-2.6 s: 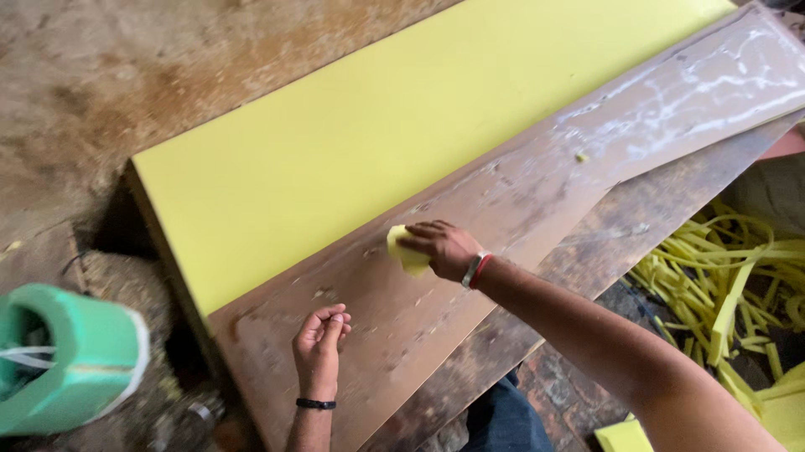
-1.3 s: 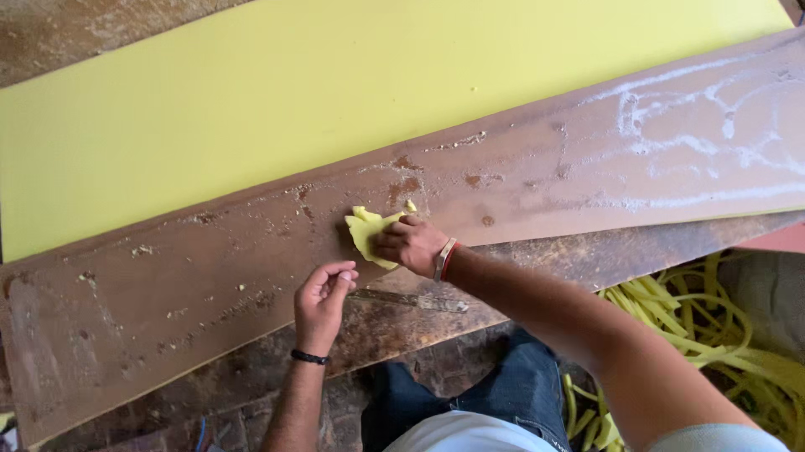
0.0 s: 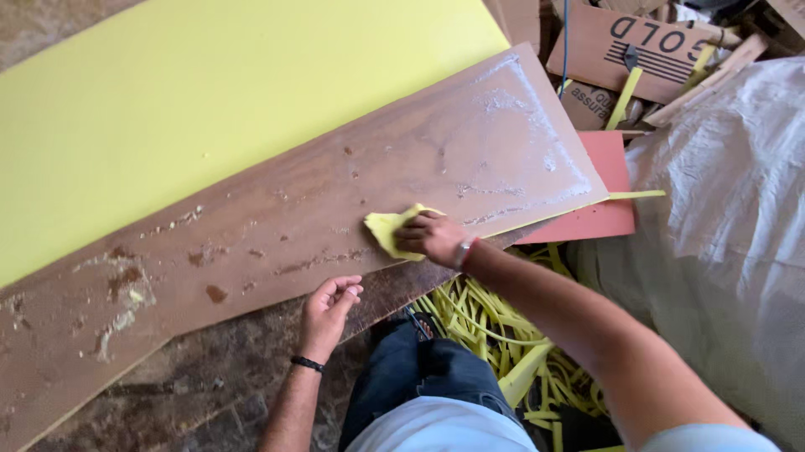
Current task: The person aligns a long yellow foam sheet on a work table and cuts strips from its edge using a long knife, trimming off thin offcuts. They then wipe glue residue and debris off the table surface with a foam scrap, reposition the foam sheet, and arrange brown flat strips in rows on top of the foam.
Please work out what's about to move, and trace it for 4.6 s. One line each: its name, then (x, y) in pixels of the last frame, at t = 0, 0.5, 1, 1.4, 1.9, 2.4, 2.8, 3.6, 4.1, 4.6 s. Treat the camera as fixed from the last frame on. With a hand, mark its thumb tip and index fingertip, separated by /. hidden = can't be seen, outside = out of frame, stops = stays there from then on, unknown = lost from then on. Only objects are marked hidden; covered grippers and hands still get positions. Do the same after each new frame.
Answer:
yellow foam scrap: (396, 231) (581, 194) (600, 90) (253, 180) (156, 203) (362, 104) (508, 55) (521, 88) (608, 195) (635, 158)
left hand: (354, 289)/(358, 279) (414, 248)/(416, 241) (422, 248)/(422, 240) (303, 286)/(291, 282) (300, 282)/(274, 282) (288, 286)/(267, 283) (324, 270)/(284, 279) (462, 250)/(469, 247) (474, 260)/(477, 257) (531, 205)/(528, 193)
right hand: (417, 248)/(397, 245) (622, 214)/(597, 205) (604, 112)/(613, 70) (284, 175)/(237, 171) (190, 228)/(172, 230) (385, 120)/(367, 122) (541, 72)/(519, 67) (531, 118)/(508, 102) (619, 201)/(613, 173) (647, 164)/(649, 149)

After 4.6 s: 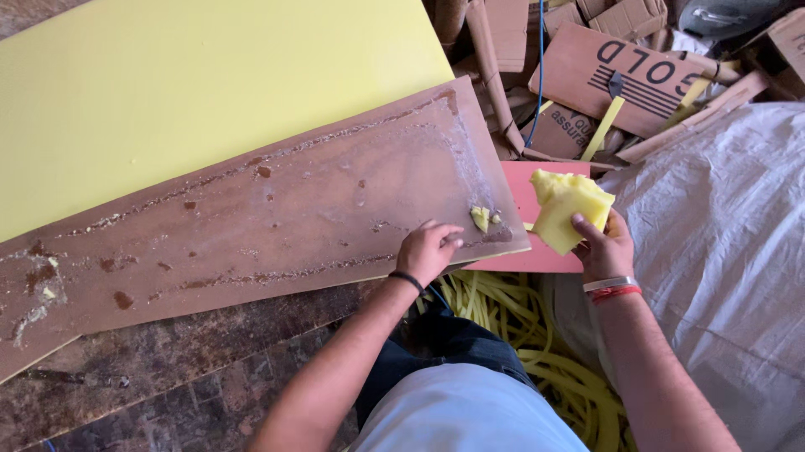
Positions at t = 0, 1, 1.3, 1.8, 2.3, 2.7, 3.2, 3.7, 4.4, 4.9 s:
yellow foam scrap: (569, 210) (613, 283) (676, 327) (612, 287) (492, 107) (432, 97) (201, 238) (525, 156) (248, 232) (256, 215)
small yellow foam crumb: (479, 218) (523, 198) (614, 276) hidden hidden hidden hidden hidden hidden hidden
left hand: (460, 244)/(461, 230) (504, 204)/(506, 197) (572, 284)/(591, 258) (579, 290)/(576, 273) (338, 258)/(341, 252) (234, 307)/(239, 295) (248, 326)/(260, 301) (257, 328)/(273, 309) (190, 365)/(213, 348) (169, 374)/(195, 350)
right hand: (577, 219)/(586, 201) (624, 300)/(626, 282) (690, 350)/(679, 324) (624, 313)/(617, 280) (470, 138)/(496, 108) (419, 127)/(444, 113) (226, 255)/(237, 230) (491, 183)/(522, 169) (246, 252)/(259, 237) (242, 252)/(267, 241)

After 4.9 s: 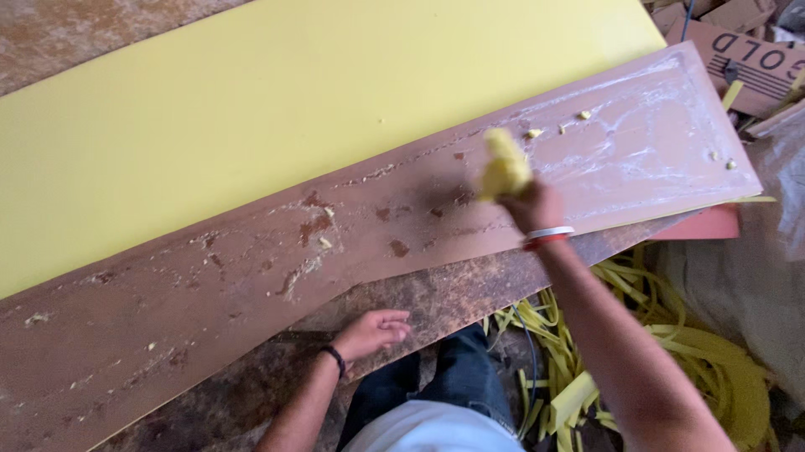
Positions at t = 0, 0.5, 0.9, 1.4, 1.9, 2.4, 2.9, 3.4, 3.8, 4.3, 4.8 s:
yellow foam scrap: (503, 167) (567, 150) (413, 204) (610, 77) (424, 185) (573, 206) (299, 279) outside outside hidden hidden
long brown foam-backed board: (352, 229) (352, 229) (352, 229) (352, 229) (352, 229) (352, 229) (352, 229) (352, 229) (352, 229) (341, 226) (338, 248)
left hand: (403, 333)/(408, 313) (401, 308)/(402, 296) (407, 308)/(410, 298) (433, 302)/(429, 290) (467, 290)/(465, 275) (488, 278)/(475, 261) (304, 291)/(296, 288) outside (226, 419)/(224, 399) (303, 179)/(287, 165) (288, 179)/(262, 212)
right hand: (492, 202)/(510, 193) (560, 167)/(568, 163) (430, 219)/(437, 200) (592, 102)/(613, 81) (437, 199)/(431, 185) (582, 224)/(580, 218) (393, 287)/(374, 267) (337, 328)/(332, 330) (388, 299)/(380, 296) (377, 272)/(378, 257) (403, 311)/(389, 283)

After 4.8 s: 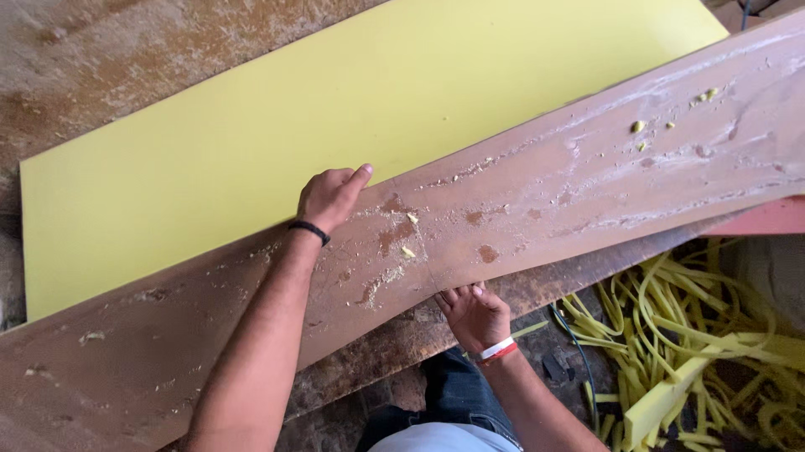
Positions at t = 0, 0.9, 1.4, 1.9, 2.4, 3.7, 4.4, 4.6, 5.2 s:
long brown foam-backed board: (409, 239) outside outside outside outside hidden hidden hidden hidden
large yellow foam sheet: (352, 107) (352, 107) (352, 107) (352, 107) (352, 107) (352, 107) (361, 129) (359, 116) (311, 81)
long thin knife blade: (390, 311) (390, 311) (390, 311) (390, 311) (390, 311) (390, 311) (367, 319) (311, 282) (115, 196)
left hand: (371, 166)/(346, 198) outside outside outside outside (361, 335)/(357, 321) (337, 329)/(341, 321) (296, 318)/(282, 304) (135, 242)/(89, 228)
right hand: (480, 293)/(462, 269) outside outside unknown

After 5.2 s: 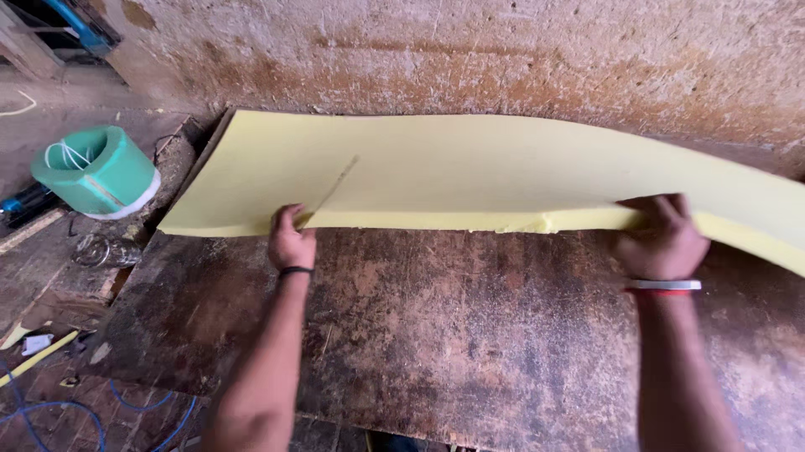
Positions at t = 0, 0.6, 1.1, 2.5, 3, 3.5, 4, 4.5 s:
large yellow foam sheet: (484, 173) (504, 238) (488, 281) (490, 286) (407, 280) stops
long thin knife blade: (330, 191) (365, 162) (396, 138) (277, 365) (254, 316) (265, 325) (163, 317) (40, 292)
small grey scrap: hidden (380, 371) (380, 371) (380, 371) (380, 371) (351, 398) (293, 419) (239, 438)
left hand: (313, 223)/(297, 199) (220, 76)/(177, 55) (370, 164)/(358, 137) (318, 373)/(313, 385) (257, 355)/(248, 352) (247, 361)/(252, 369) (146, 360)/(162, 361) (25, 314)/(21, 318)
right hand: (618, 218)/(633, 197) (743, 137)/(774, 79) (581, 180)/(604, 154) (600, 426)/(600, 444) (401, 411)/(418, 390) (398, 388)/(407, 390) (382, 445)/(389, 427) (334, 438)/(339, 429)

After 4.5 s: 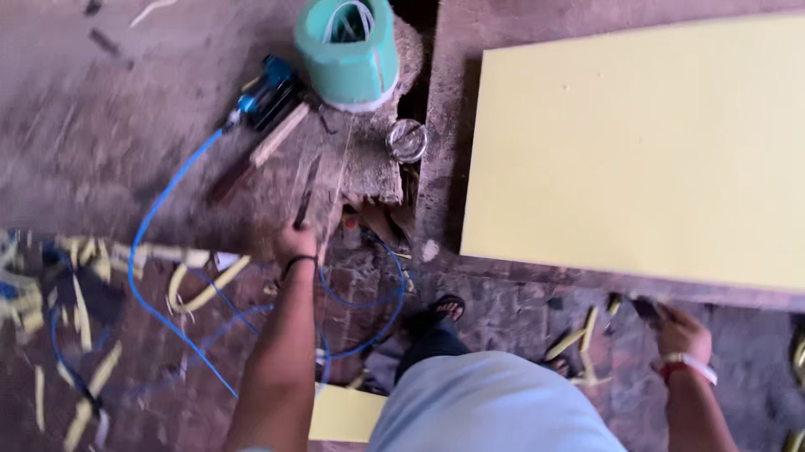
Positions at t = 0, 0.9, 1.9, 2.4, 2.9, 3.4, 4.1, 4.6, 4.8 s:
left hand: (301, 215)/(294, 220) (572, 437)/(581, 440) outside outside outside outside outside outside unknown
right hand: (659, 310)/(657, 301) outside outside outside outside outside outside unknown

